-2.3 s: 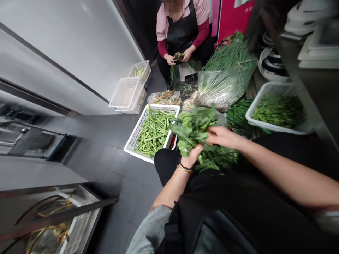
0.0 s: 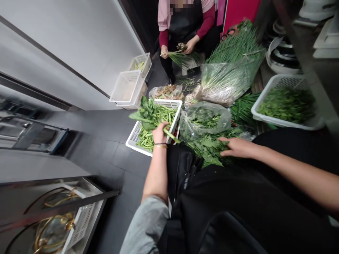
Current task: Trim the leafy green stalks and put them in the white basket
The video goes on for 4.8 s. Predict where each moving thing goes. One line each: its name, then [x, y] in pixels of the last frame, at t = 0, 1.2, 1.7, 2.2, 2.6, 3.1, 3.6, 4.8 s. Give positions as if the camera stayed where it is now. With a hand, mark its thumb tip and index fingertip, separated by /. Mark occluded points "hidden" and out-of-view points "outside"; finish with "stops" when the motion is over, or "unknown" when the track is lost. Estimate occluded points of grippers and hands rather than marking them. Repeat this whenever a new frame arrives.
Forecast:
bunch of leafy green stalks: [155, 120] [193, 136] [195, 137] [194, 138] [193, 139] [194, 140] [184, 138] [197, 128]
left hand: [166, 123]/[164, 124] [200, 137]/[194, 134] [201, 137]/[196, 135] [204, 143]/[201, 138] [200, 145]/[198, 139] [204, 146]/[198, 139] [189, 136]/[185, 133] [204, 140]/[207, 138]

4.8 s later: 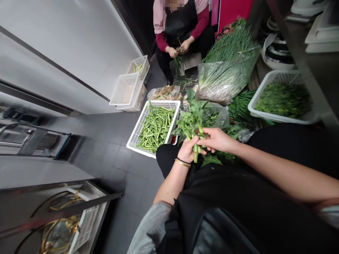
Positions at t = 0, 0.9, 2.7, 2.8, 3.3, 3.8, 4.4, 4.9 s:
bunch of leafy green stalks: [193, 127] [191, 130] [134, 121] [136, 120] [194, 127] [186, 130] [191, 132] [193, 131]
left hand: [200, 138]/[203, 136] [199, 139]/[194, 136] [150, 125]/[146, 125] [156, 126]/[154, 126] [205, 139]/[199, 137] [196, 136]/[194, 133] [194, 134]/[194, 136] [197, 134]/[200, 139]
right hand: [197, 143]/[199, 140] [198, 137]/[208, 141] [229, 153]/[227, 150] [214, 146]/[212, 143] [201, 126]/[205, 127] [203, 144]/[209, 149] [205, 148]/[212, 151] [201, 127]/[204, 131]

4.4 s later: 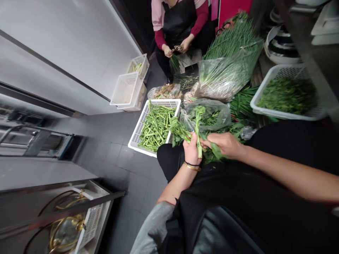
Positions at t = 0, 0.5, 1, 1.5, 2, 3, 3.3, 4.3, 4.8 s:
bunch of leafy green stalks: [192, 131] [194, 131] [196, 131] [201, 131] [144, 120] [197, 131] [198, 130] [199, 130] [196, 130]
left hand: [195, 133]/[195, 136] [198, 133]/[201, 138] [204, 136]/[202, 137] [205, 140]/[211, 142] [154, 121]/[154, 122] [202, 134]/[200, 132] [197, 132]/[202, 134] [201, 134]/[208, 137] [198, 133]/[201, 136]
right hand: [207, 147]/[214, 150] [203, 126]/[206, 130] [206, 127]/[211, 131] [210, 120]/[218, 126] [265, 78]/[291, 88] [203, 124]/[212, 134] [206, 126]/[205, 130] [203, 122]/[202, 125] [204, 126]/[207, 129]

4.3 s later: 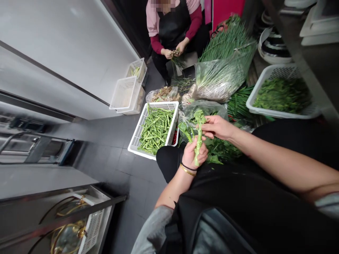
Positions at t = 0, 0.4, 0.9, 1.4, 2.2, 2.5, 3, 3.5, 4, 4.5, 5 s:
bunch of leafy green stalks: [194, 133] [192, 132] [194, 134] [193, 133] [192, 133] [191, 132] [181, 128] [187, 133] [187, 136] [196, 134] [201, 135]
left hand: [196, 136]/[203, 139] [193, 135]/[197, 138] [196, 136]/[196, 138] unknown
right hand: [198, 125]/[197, 128] [199, 129]/[202, 131] [200, 124]/[207, 129] [244, 94]/[256, 95] [198, 142]/[197, 142] [218, 152]/[227, 155] [208, 154]/[211, 153] [201, 146]/[205, 146] [207, 154]/[214, 153] [194, 131]/[200, 137] [199, 130]/[207, 135]

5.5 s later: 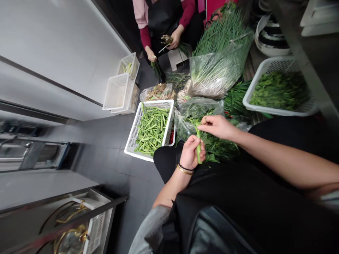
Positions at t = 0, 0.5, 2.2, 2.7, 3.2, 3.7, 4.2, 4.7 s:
bunch of leafy green stalks: [198, 138] [141, 138] hidden hidden hidden hidden hidden hidden
bunch of leafy green stalks: hidden hidden [198, 124] [198, 124] [201, 120] [185, 106] [154, 79] [158, 131]
left hand: [200, 139]/[199, 143] [150, 131]/[147, 131] [187, 128]/[187, 131] [192, 116]/[191, 103] [192, 121]/[194, 116] unknown
right hand: [199, 130]/[202, 131] [249, 87]/[267, 83] [206, 121]/[206, 120] [210, 114]/[208, 114] unknown

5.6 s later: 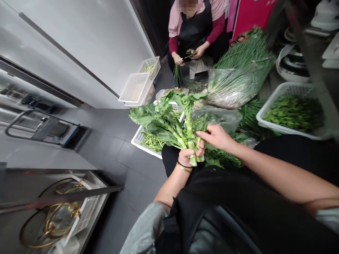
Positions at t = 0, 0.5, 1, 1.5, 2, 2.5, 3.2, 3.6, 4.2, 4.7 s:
bunch of leafy green stalks: [176, 126] [173, 126] [178, 127] [179, 128] [177, 126] [178, 127] [178, 128] [174, 128] [169, 128] [156, 125]
left hand: [193, 148]/[197, 146] [188, 140]/[190, 139] [191, 147]/[196, 143] [192, 146]/[194, 142] [186, 146]/[191, 145] [190, 145]/[194, 144] [185, 144]/[190, 145] [193, 142]/[193, 141] [180, 141]/[183, 141] [172, 130]/[173, 130]
right hand: [198, 135]/[205, 141] [203, 155]/[205, 153] [197, 132]/[205, 139] [209, 138]/[207, 133] [208, 142]/[206, 143] [207, 148]/[215, 148] [198, 131]/[200, 134] [195, 134]/[203, 139] [185, 125]/[191, 129] [201, 132]/[201, 134]

